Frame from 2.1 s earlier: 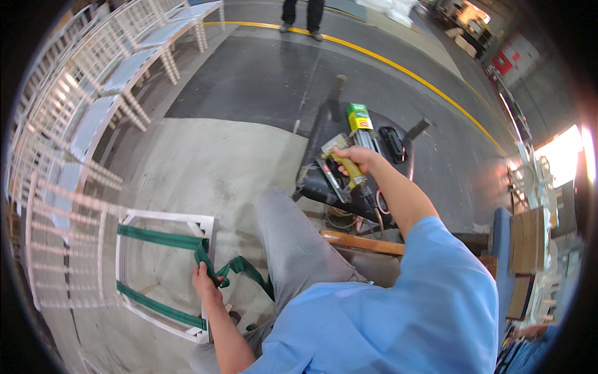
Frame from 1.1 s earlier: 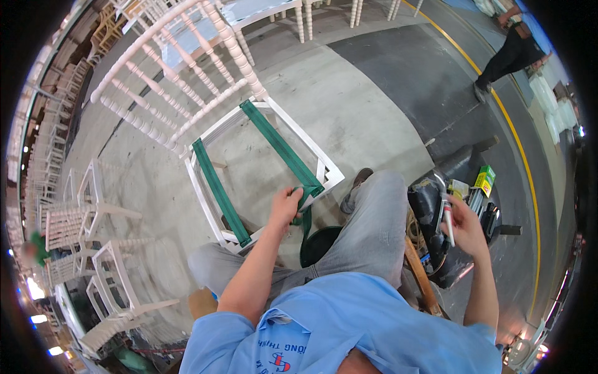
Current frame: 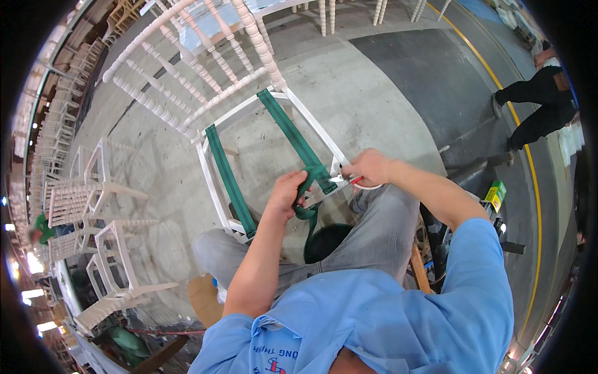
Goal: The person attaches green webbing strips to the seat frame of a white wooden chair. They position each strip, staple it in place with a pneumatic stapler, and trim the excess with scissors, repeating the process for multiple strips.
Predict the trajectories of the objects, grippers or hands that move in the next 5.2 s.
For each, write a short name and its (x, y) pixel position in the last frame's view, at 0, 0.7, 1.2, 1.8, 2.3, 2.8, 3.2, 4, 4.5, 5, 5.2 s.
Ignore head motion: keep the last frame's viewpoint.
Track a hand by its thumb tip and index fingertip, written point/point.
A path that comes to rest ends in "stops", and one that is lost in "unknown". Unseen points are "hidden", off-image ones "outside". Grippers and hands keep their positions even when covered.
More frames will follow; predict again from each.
red and white handled scissors: (351, 180) (469, 262) (467, 271) (467, 271) (467, 271) (467, 271) (467, 271) hidden hidden hidden hidden
long green webbing strap: (304, 198) (311, 205) (284, 195) (286, 201) (311, 195) (308, 175) (297, 201) (280, 208) (272, 199) (267, 179) (280, 165)
left hand: (304, 171)/(309, 177) (303, 193)/(306, 194) (250, 128)/(269, 122) (222, 178)/(235, 171) (331, 235)/(335, 230) (310, 224)/(301, 200) (261, 189)/(287, 190) (268, 201)/(271, 196) (261, 187)/(260, 180) (242, 151)/(238, 148) (246, 147)/(240, 141)
right hand: (354, 192)/(346, 175) (461, 264)/(473, 259) (434, 221)/(448, 197) (288, 179)/(275, 178) (294, 161)/(292, 151) (308, 159)/(305, 142) (304, 195)/(300, 180) (280, 190)/(281, 187) (266, 177)/(262, 173) (247, 142)/(248, 141) (249, 117)/(250, 116)

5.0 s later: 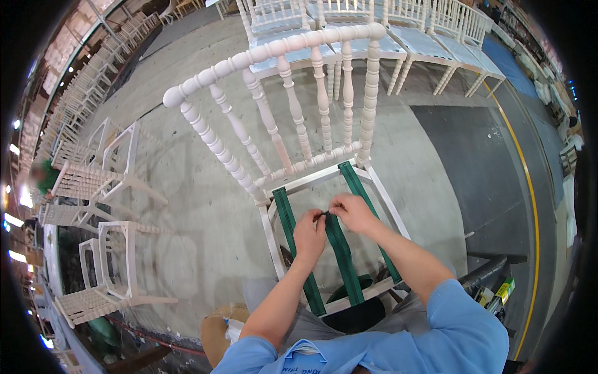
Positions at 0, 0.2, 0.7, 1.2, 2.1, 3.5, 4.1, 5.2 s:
yellow pneumatic stapler: (483, 298) (483, 298) (483, 298) (483, 298) (500, 295) (342, 189) (336, 184) (339, 183)
long green webbing strap: (342, 254) (350, 237) (345, 238) (344, 236) (348, 236) (349, 244) (350, 239) (353, 234)
left hand: (324, 218)/(320, 211) (325, 211)/(320, 201) (325, 195)/(317, 177) (324, 195)/(316, 175) (328, 192)/(319, 170) (329, 195)/(320, 175) (327, 189)/(326, 192) (330, 188)/(329, 191)
right hand: (332, 210)/(332, 208) (333, 176)/(333, 174) (321, 171)/(323, 173) (446, 224)/(446, 222) (491, 294)/(502, 284) (328, 179)/(333, 182) stops

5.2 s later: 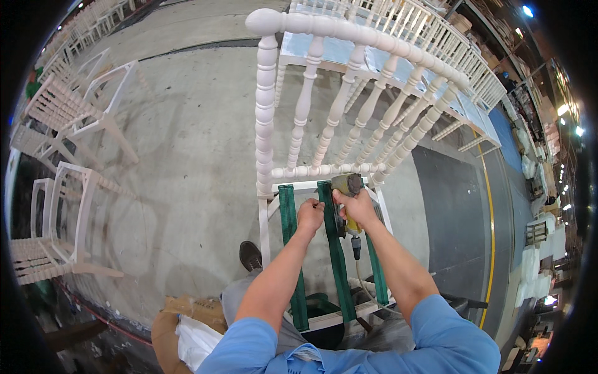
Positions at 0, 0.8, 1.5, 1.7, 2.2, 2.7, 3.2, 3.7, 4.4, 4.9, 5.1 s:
yellow pneumatic stapler: (349, 203) (470, 337) (437, 343) stops
long green webbing strap: (336, 254) (338, 256) (323, 261) (335, 259) (337, 265) (336, 246) (326, 240) (328, 240) (304, 244) (287, 254) (283, 252)
white wooden chair frame: (320, 183) (320, 183) (320, 183) (320, 183) (320, 183) (339, 177) (329, 170) (326, 172) (324, 174) (331, 177) (332, 175)
left hand: (324, 202)/(322, 205) (343, 267)/(346, 268) (328, 296)/(334, 299) (341, 293)/(346, 295) (346, 298)/(351, 300) (350, 305)/(336, 291) (347, 302)/(326, 292) (344, 301)/(324, 295) (339, 308)/(324, 298) (339, 314)/(328, 303) (333, 317)/(326, 306)
right hand: (333, 190)/(336, 196) (476, 322)/(473, 321) (445, 323)/(445, 326) (458, 316)/(460, 313) (349, 299)/(347, 300) (335, 300)/(334, 300) (330, 299)/(328, 290) (342, 285)/(332, 295) (326, 277)/(323, 279) (318, 286)/(318, 285) (319, 281)/(317, 279)

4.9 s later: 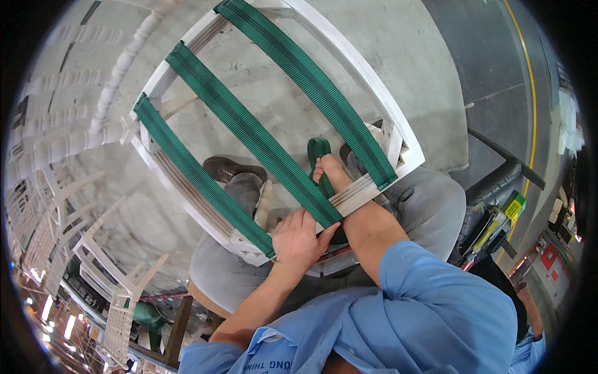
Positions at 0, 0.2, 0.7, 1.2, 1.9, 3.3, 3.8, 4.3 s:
yellow pneumatic stapler: (486, 234) (486, 234) (486, 234) (486, 234) (486, 234) (402, 247) (383, 225) (370, 229)
long green webbing strap: (260, 140) (255, 141) (252, 147) (252, 151) (266, 130) (280, 117) (278, 110) (270, 111)
left hand: (335, 224)/(315, 212) (330, 227)/(314, 216) (308, 203)/(308, 200) (321, 200)/(320, 202) (320, 185)/(321, 190) (336, 176)/(334, 188) (334, 176)/(335, 187) (330, 180)/(332, 191)
right hand: (319, 160)/(317, 159) (317, 151)/(314, 151) (298, 146)/(296, 152) (251, 133)/(247, 146) (409, 204)/(401, 201) (377, 251)/(384, 226) (355, 228)/(362, 209) (341, 238)/(350, 217)

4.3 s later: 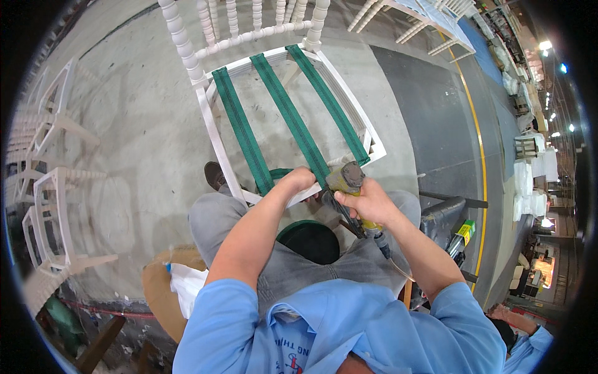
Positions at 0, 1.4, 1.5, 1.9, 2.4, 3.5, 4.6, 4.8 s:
yellow pneumatic stapler: (354, 194) (392, 204) (380, 198) (362, 191) (358, 193) (440, 242) (455, 245) (455, 245)
red and white handled scissors: hidden hidden hidden hidden hidden hidden (452, 272) (426, 213)
long green webbing strap: (293, 122) (308, 139) (309, 147) (305, 143) (303, 141) (317, 174) (308, 194) (310, 193)
left hand: (319, 181)/(318, 191) (327, 179)/(329, 182) (316, 160)/(321, 165) (312, 157)/(318, 161) (313, 156)/(320, 161) (321, 190)/(313, 177) (315, 169)/(319, 177) (320, 158)/(324, 163)
right hand: (334, 196)/(338, 191) (378, 197)/(376, 199) (366, 195)/(365, 195) (343, 186)/(345, 185) (337, 188)/(340, 187) (451, 225)/(440, 229) (442, 276)/(451, 259) (408, 224)/(416, 197)

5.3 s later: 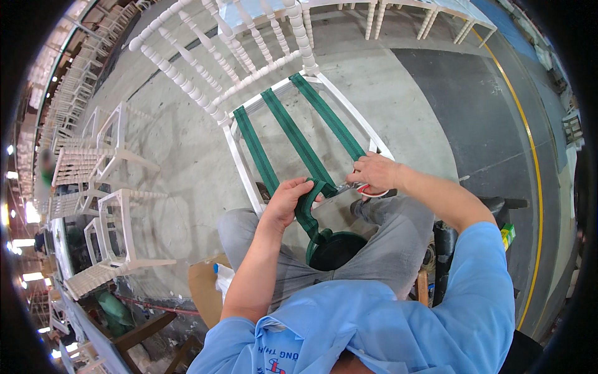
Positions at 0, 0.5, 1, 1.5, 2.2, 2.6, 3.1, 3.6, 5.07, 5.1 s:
red and white handled scissors: (358, 187) (367, 186) (473, 296) (466, 308) hidden hidden hidden hidden hidden hidden
long green webbing strap: (306, 206) (299, 203) (312, 218) (344, 210) (353, 203) (312, 184) (328, 188) (344, 126) (314, 234) (315, 230)
white wooden chair frame: (265, 92) (265, 92) (265, 92) (265, 92) (265, 92) (265, 92) (265, 92) (266, 94) (253, 117) (253, 117)
left hand: (311, 182)/(319, 185) (295, 174)/(302, 174) (300, 172)/(305, 171) (335, 164)/(341, 158) (329, 237)/(332, 222) (249, 183)/(256, 182) (332, 243)/(327, 237) (319, 210)/(316, 192) (295, 212)/(306, 215) (294, 211)/(305, 213)
right hand: (363, 194)/(353, 180) (362, 191)/(359, 175) (464, 292)/(478, 291) (430, 256)/(446, 235) (381, 166)/(312, 169) (358, 255)/(347, 239) (319, 133)/(309, 142) (336, 126)/(329, 111) (323, 241)/(312, 226) (322, 245)/(312, 231)

